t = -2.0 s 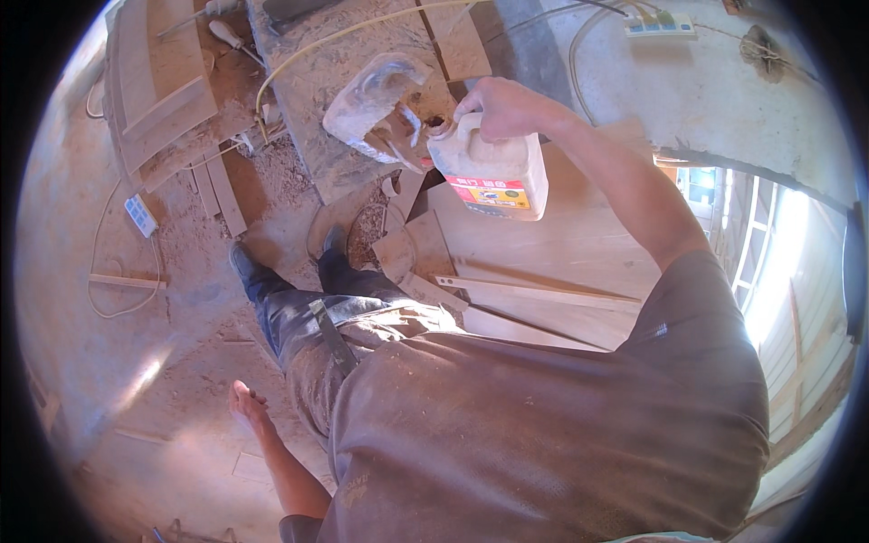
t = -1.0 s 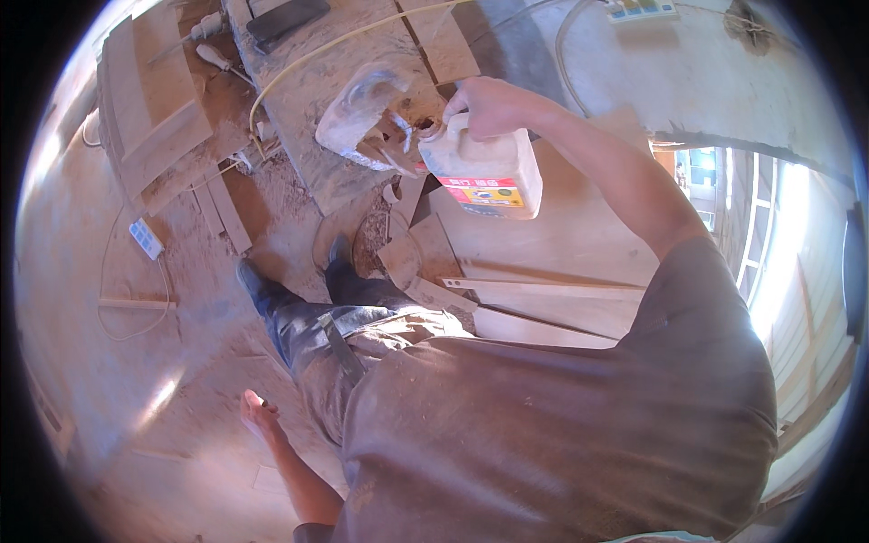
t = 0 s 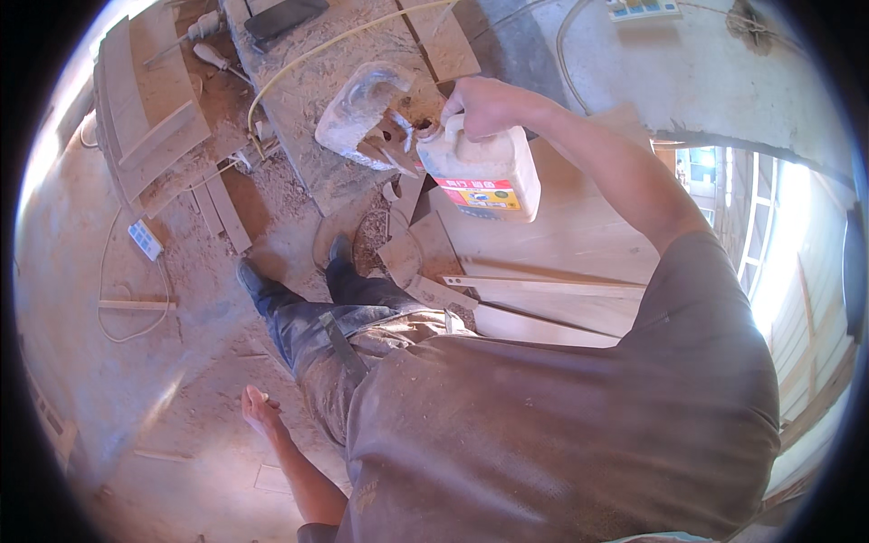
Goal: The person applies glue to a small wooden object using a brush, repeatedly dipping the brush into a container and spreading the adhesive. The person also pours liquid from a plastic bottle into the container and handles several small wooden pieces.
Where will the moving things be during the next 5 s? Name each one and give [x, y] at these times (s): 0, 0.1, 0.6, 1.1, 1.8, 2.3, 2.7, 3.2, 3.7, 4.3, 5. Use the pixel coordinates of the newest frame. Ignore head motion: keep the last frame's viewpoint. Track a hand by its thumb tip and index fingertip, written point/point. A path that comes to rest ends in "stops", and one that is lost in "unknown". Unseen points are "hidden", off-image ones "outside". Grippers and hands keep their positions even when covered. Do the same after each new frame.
white plastic jug with colorful label: [482, 170] [481, 170] [475, 168] [460, 168] [472, 182] [458, 200] [437, 216] [381, 250] [298, 238] [273, 205] [266, 205]
small round jug cap: [263, 398] [264, 396] [265, 347] [275, 260] [457, 155] [450, 181] [424, 208] [365, 240] [284, 271] [240, 290] [268, 231]
left hand: [247, 387]/[261, 391] [247, 386]/[261, 390] [244, 374]/[252, 377] [282, 267]/[259, 250] [445, 172]/[417, 140] [436, 200]/[413, 173] [406, 231]/[392, 214] [350, 265]/[347, 238] [288, 246]/[279, 229] [254, 293]/[241, 289] [276, 245]/[264, 221]
right hand: [484, 134]/[449, 126] [487, 135]/[449, 127] [482, 135]/[448, 124] [485, 150]/[454, 129] [484, 188]/[471, 156] [463, 225]/[463, 193] [446, 253]/[443, 229] [394, 274]/[387, 250] [320, 254]/[316, 239] [284, 219]/[288, 203] [279, 245]/[276, 240]

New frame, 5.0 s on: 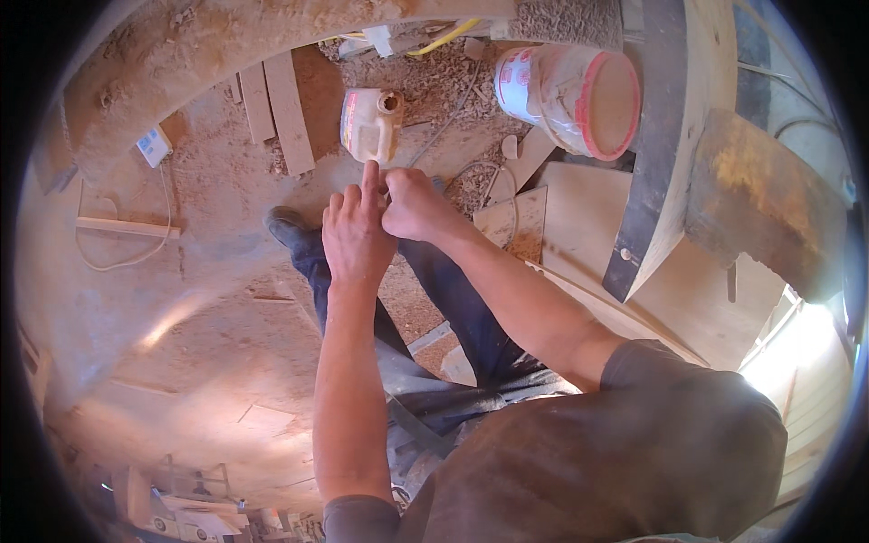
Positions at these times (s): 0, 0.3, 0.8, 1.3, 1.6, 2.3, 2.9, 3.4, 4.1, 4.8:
white plastic jug with colorful label: [369, 125] [369, 125] [369, 125] [361, 129] [365, 127] [351, 118] [362, 124] hidden hidden hidden
small round jug cap: [384, 194] [394, 195] [391, 103] [396, 101] [404, 103] [392, 97] [395, 108] hidden hidden hidden
cut-open plastic glue container: [767, 204] [767, 204] [767, 204] [767, 204] [767, 204] [767, 204] [767, 204] [767, 204] [762, 214] [751, 238]
thin glue brush: [732, 281] [732, 281] [732, 281] [732, 281] [732, 281] [732, 281] [732, 281] [732, 281] [759, 218] [749, 202]
left hand: [379, 210]/[370, 162] [388, 224]/[373, 178] [353, 369]/[326, 356] [344, 371]/[315, 357] [342, 371]/[313, 358] [342, 367]/[313, 353] [358, 356]/[335, 336] unknown
right hand: [382, 207]/[376, 193] [386, 197]/[386, 188] [392, 108]/[394, 92] [400, 102]/[402, 86] [409, 106]/[409, 96] [393, 97]/[402, 90] [408, 273]/[402, 246] [695, 334]/[723, 306] [746, 233]/[746, 206] [746, 208]/[736, 185]

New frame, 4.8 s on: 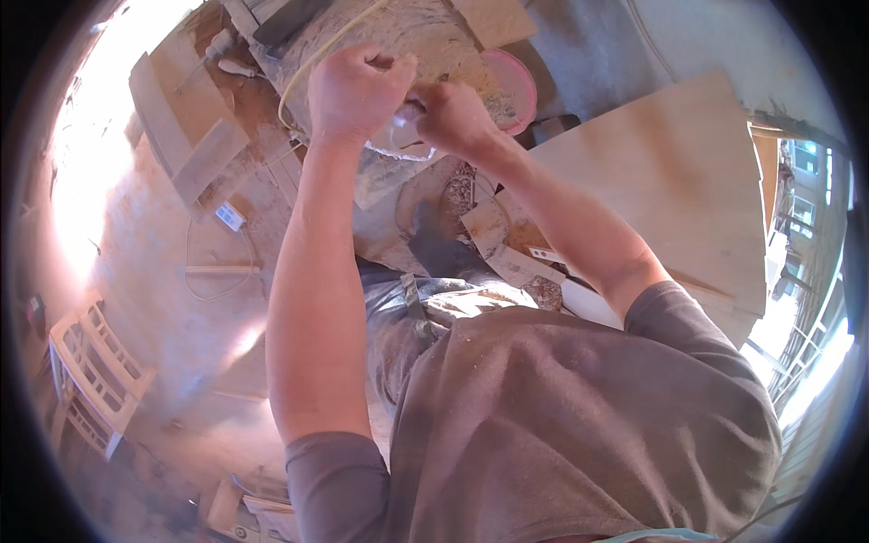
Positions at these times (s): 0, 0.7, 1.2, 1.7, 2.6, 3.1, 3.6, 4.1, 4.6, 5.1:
cut-open plastic glue container: [391, 133] [390, 132] [394, 128] [404, 132] [376, 133] [390, 118] [391, 119] [404, 122] [420, 125] [401, 120]
thin glue brush: [405, 113] [406, 121] [407, 126] [418, 120] [410, 114] [406, 110] [418, 109] [429, 107] [439, 106] [414, 114]
left hand: [407, 61]/[391, 70] [400, 59]/[387, 66] [396, 60]/[383, 66] [409, 56]/[394, 64] [397, 62]/[381, 69] [389, 61]/[371, 69] [399, 54]/[380, 61] [408, 51]/[390, 62] [421, 44]/[395, 59] [407, 56]/[379, 67]
right hand: [409, 116]/[406, 110] [413, 126]/[388, 116] [424, 124]/[411, 121] [434, 121]/[431, 113] [413, 134]/[405, 130] [417, 111]/[417, 111] [412, 109]/[411, 108] [425, 88]/[414, 86] [439, 109]/[447, 108] [430, 105]/[416, 108]

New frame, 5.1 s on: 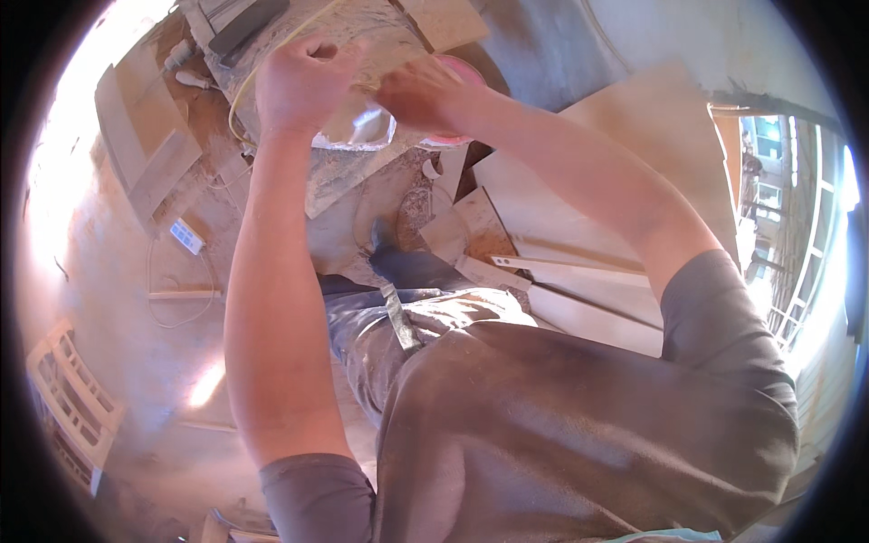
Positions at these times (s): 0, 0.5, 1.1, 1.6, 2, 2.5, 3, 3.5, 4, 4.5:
cut-open plastic glue container: [356, 119] [357, 108] [357, 108] [351, 106] [356, 120] [362, 127] [373, 130] [357, 114] [345, 109] [301, 177]
thin glue brush: [369, 114] [366, 116] [362, 118] hidden hidden hidden [396, 120] [370, 121] [357, 103] [331, 185]
left hand: [362, 50]/[334, 65] [356, 41]/[336, 57] [332, 47]/[316, 62] [346, 45]/[332, 57] [347, 48]/[330, 58] [368, 43]/[349, 54] [376, 40]/[353, 60] [364, 63]/[331, 56] [333, 65]/[331, 53] [227, 179]/[231, 176]
right hand: [386, 104]/[372, 109] [366, 107]/[352, 109] [373, 116]/[372, 117] [350, 116]/[354, 117] [356, 102]/[345, 101] [391, 88]/[388, 90] [401, 115]/[403, 123] [390, 114]/[374, 114] [375, 120]/[363, 113] [367, 188]/[355, 178]

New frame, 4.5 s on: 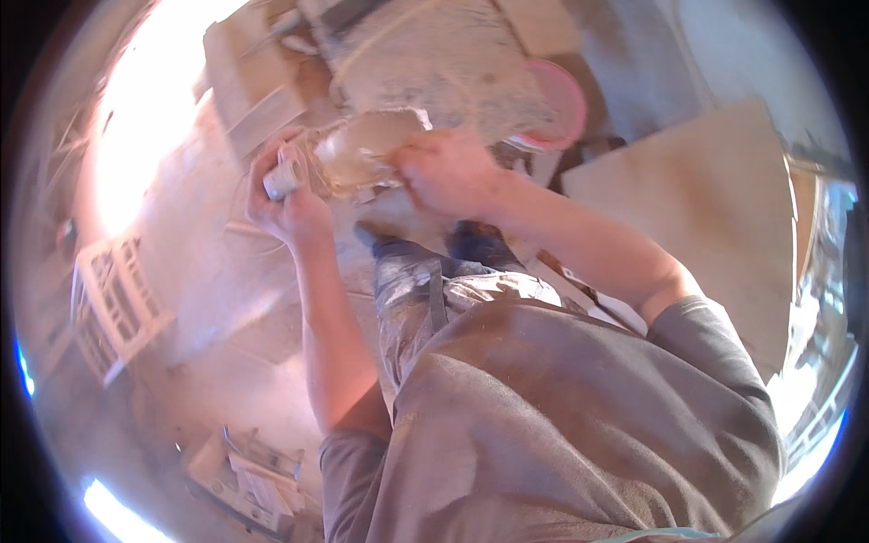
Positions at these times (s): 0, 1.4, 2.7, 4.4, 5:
cut-open plastic glue container: [353, 152] [144, 422] [104, 373] hidden hidden
thin glue brush: [384, 163] [133, 403] [96, 362] hidden hidden
left hand: [292, 145]/[296, 142] [141, 446]/[142, 447] [97, 387]/[97, 388] unknown
right hand: [414, 170]/[407, 160] [134, 395]/[133, 401] [99, 367]/[98, 363] unknown

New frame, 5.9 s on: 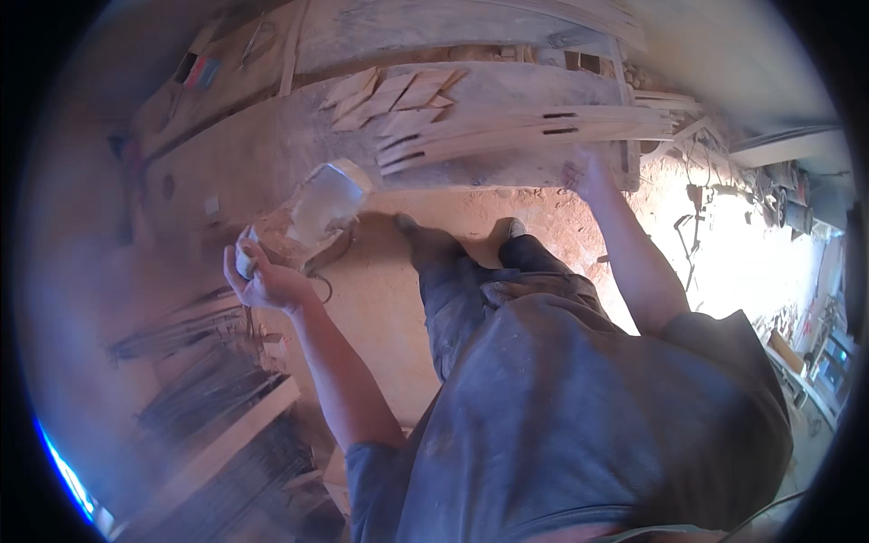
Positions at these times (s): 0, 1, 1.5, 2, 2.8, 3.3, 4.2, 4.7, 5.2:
cut-open plastic glue container: [310, 214] [252, 129] stops
small diamond-shaped wooden piece: [424, 90] [424, 90] [413, 101] [419, 103] [546, 146] [578, 135] [577, 151] [563, 152] [562, 155]
long curved slotted wooden rail: [523, 136] [523, 136] [523, 136] [523, 136] [523, 136] [442, 161] [433, 168] [432, 169] [430, 178]
long curved slotted wooden rail: [523, 119] [523, 119] [523, 119] [523, 119] [523, 119] [439, 144] [433, 150] stops
left hand: [244, 237]/[233, 243] [222, 144]/[200, 149] [399, 134]/[387, 113] [398, 135]/[397, 116] [501, 177]/[518, 149] [451, 164]/[469, 126] [428, 172]/[444, 133] [433, 173]/[448, 135] [439, 176]/[462, 150]
right hand: [573, 146]/[569, 153] [414, 157]/[421, 167] [536, 208]/[536, 209] [544, 223]/[542, 220] [543, 162]/[538, 160] [582, 150]/[578, 138] [569, 163]/[578, 155] [568, 157]/[572, 160] [569, 162]/[572, 162]

